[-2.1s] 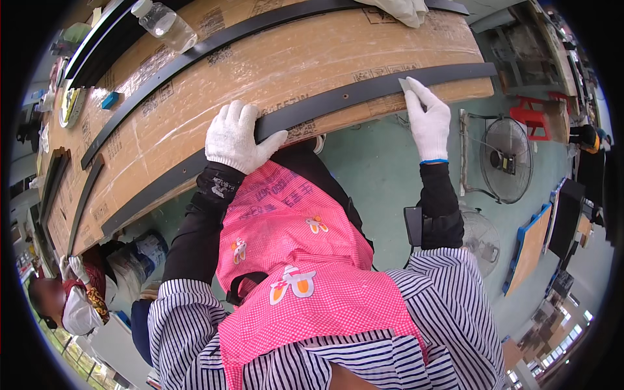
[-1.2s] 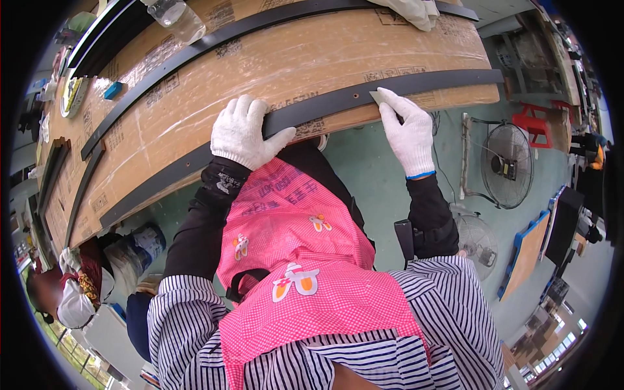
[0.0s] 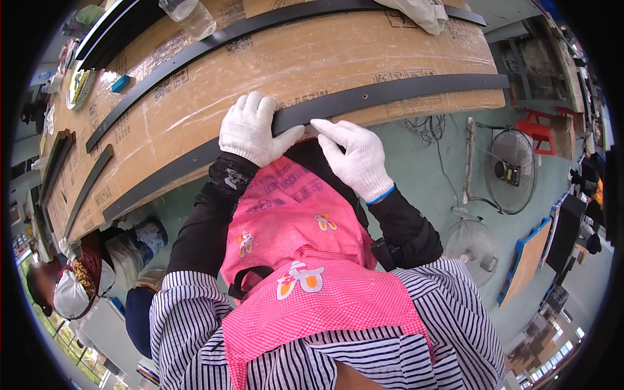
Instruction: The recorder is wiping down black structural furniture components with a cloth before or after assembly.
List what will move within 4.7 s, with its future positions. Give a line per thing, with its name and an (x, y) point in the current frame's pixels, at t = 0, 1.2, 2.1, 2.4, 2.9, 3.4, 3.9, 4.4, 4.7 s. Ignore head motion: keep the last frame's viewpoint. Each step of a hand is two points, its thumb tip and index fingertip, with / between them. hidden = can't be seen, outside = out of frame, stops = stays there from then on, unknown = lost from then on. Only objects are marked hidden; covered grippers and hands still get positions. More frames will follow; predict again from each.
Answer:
long black strip: (307, 110) (307, 112) (325, 109) (323, 108) (336, 107) (337, 104) (342, 105) (368, 102) (394, 77)
scraper blade with black handle: (313, 130) (416, 83) (328, 106) (398, 88) (406, 86) (337, 104) (421, 85) (296, 106) (404, 73)
left hand: (296, 129)/(274, 110) (293, 129)/(276, 108) (287, 142)/(282, 101) (167, 188)/(156, 165) (179, 182)/(166, 164) (182, 178)/(169, 161) (185, 179)/(171, 162) (194, 173)/(182, 157) (208, 154)/(196, 138)
right hand: (324, 136)/(316, 123) (417, 86)/(420, 79) (338, 115)/(334, 103) (400, 89)/(405, 83) (403, 88)/(409, 81) (342, 111)/(346, 98) (423, 86)/(426, 84) (291, 119)/(290, 104) (405, 78)/(405, 75)

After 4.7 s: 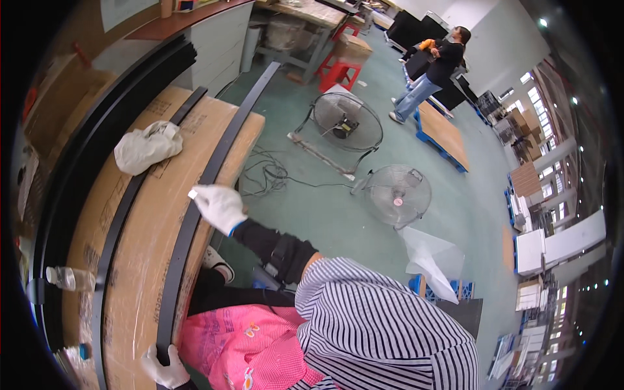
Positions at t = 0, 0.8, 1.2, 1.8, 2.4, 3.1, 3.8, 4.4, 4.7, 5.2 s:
long black strip: (200, 195) (192, 214) (186, 239) (180, 241) (177, 244) (177, 246) (177, 248) (177, 249) (177, 249) (173, 258)
scraper blade with black handle: (193, 194) (182, 239) (189, 220) (177, 259) (167, 329) (177, 287) (178, 290) (179, 289) (179, 289) (165, 298)
left hand: (169, 351)/(153, 348) (187, 302)/(167, 302) (184, 373)/(161, 364) (179, 364)/(160, 357) stops
right hand: (195, 196)/(195, 193) (183, 243)/(181, 236) (190, 228)/(188, 217) (179, 267)/(173, 258) (173, 322)/(164, 318) (183, 289)/(175, 281) (183, 290)/(175, 283) (185, 289)/(176, 281) (185, 290)/(176, 281) (172, 301)/(164, 294)

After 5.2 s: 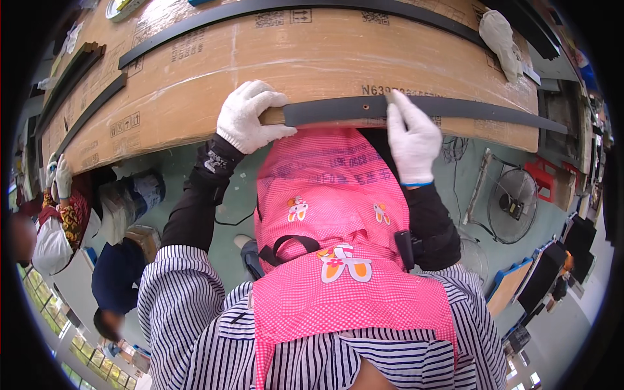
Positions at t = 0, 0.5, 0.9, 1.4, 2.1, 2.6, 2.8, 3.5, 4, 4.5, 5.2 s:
scraper blade with black handle: (389, 97) (358, 103) (368, 96) (391, 91) (488, 128) (351, 116) (326, 126) (382, 126) (463, 110) (455, 111) (472, 108)
left hand: (286, 128)/(284, 101) (293, 128)/(287, 101) (293, 129)/(290, 95) (285, 133)/(283, 87) (299, 142)/(304, 140) (266, 117)/(294, 128) (260, 118)/(293, 129) (296, 130)/(307, 137) (289, 135)/(299, 140) (286, 137)/(278, 130) (336, 145)/(336, 120)
right hand: (392, 107)/(394, 93) (360, 112)/(361, 98) (365, 106)/(366, 93) (393, 100)/(398, 90) (487, 135)/(487, 123) (357, 127)/(357, 113) (335, 136)/(333, 121) (386, 137)/(387, 121) (470, 116)/(471, 107) (457, 122)/(458, 108) (465, 117)/(465, 109)

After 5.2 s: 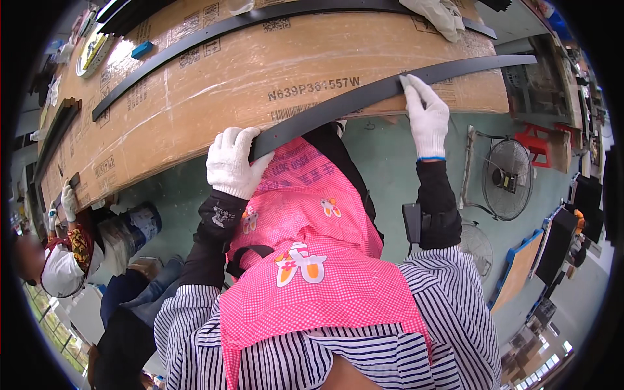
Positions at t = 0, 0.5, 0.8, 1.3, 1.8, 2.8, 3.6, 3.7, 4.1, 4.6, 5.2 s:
long black strip: (392, 86) (378, 89) (377, 90) (362, 96) stops
scraper blade with black handle: (404, 80) (359, 94) (423, 76) (383, 92) (386, 95) (389, 94) (386, 96) (388, 95) (376, 98) (375, 98) (405, 90)
left hand: (266, 155)/(255, 132) (218, 184)/(207, 164) (228, 177)/(207, 149) (312, 132)/(309, 102) (311, 132)/(308, 104) (311, 132)/(308, 104) (311, 133)/(308, 105) (311, 133)/(308, 105) (312, 132)/(308, 105) (311, 132)/(308, 104) (280, 146)/(282, 116)
right hand: (396, 92)/(397, 84) (368, 108)/(368, 94) (428, 81)/(431, 74) (389, 98)/(390, 87) (390, 102)/(392, 91) (392, 101)/(394, 89) (393, 102)/(393, 90) (392, 102)/(393, 89) (386, 102)/(387, 90) (379, 106)/(380, 93) (417, 96)/(419, 87)

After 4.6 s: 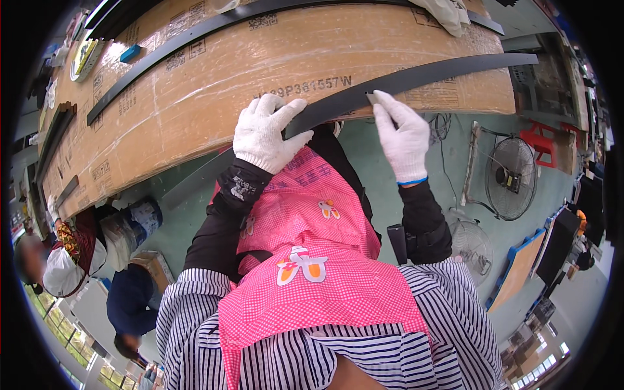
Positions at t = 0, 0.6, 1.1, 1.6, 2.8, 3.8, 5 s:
long black strip: (357, 97) (359, 98) (358, 99) (359, 98) (353, 98) (356, 82) (365, 80)
scraper blade with black handle: (371, 98) (405, 89) (406, 92) (407, 93) (427, 77) (399, 77) (388, 77)
left hand: (304, 134)/(300, 105) (272, 148)/(273, 118) (272, 149)/(273, 119) (271, 149)/(273, 120) (226, 166)/(224, 136) (359, 96)/(359, 67) (358, 95)/(355, 66)
right hand: (376, 107)/(378, 93) (418, 96)/(421, 86) (411, 99)/(413, 87) (411, 100)/(414, 88) (429, 83)/(425, 74) (405, 84)/(402, 73) (393, 86)/(391, 76)

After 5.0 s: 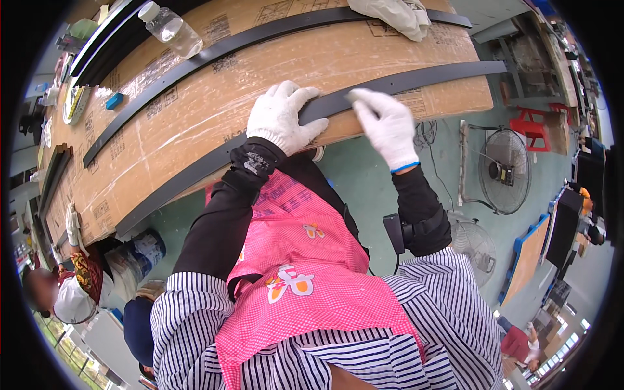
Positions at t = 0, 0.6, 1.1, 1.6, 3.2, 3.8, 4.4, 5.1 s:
long black strip: (327, 105) (297, 132) (291, 132) (292, 132) (301, 126) (297, 126) (301, 126) (403, 162)
scraper blade with black handle: (350, 97) (311, 128) (328, 120) (421, 97) (487, 94) (488, 73) (344, 52) (344, 52)
white cloth: (392, 15) (392, 15) (392, 15) (392, 15) (392, 15) (392, 15) outside (358, 170)
left hand: (321, 121)/(315, 93) (252, 164)/(253, 134) (234, 168)/(232, 141) (235, 169)/(232, 143) (214, 174)/(210, 149) (215, 172)/(207, 143) (218, 172)/(210, 149) (302, 196)/(308, 162)
right hand: (355, 106)/(353, 96) (317, 138)/(315, 128) (333, 128)/(334, 115) (422, 100)/(426, 92) (483, 93)/(482, 89) (480, 75)/(480, 73) (391, 5)/(399, 5) (340, 155)/(355, 152)

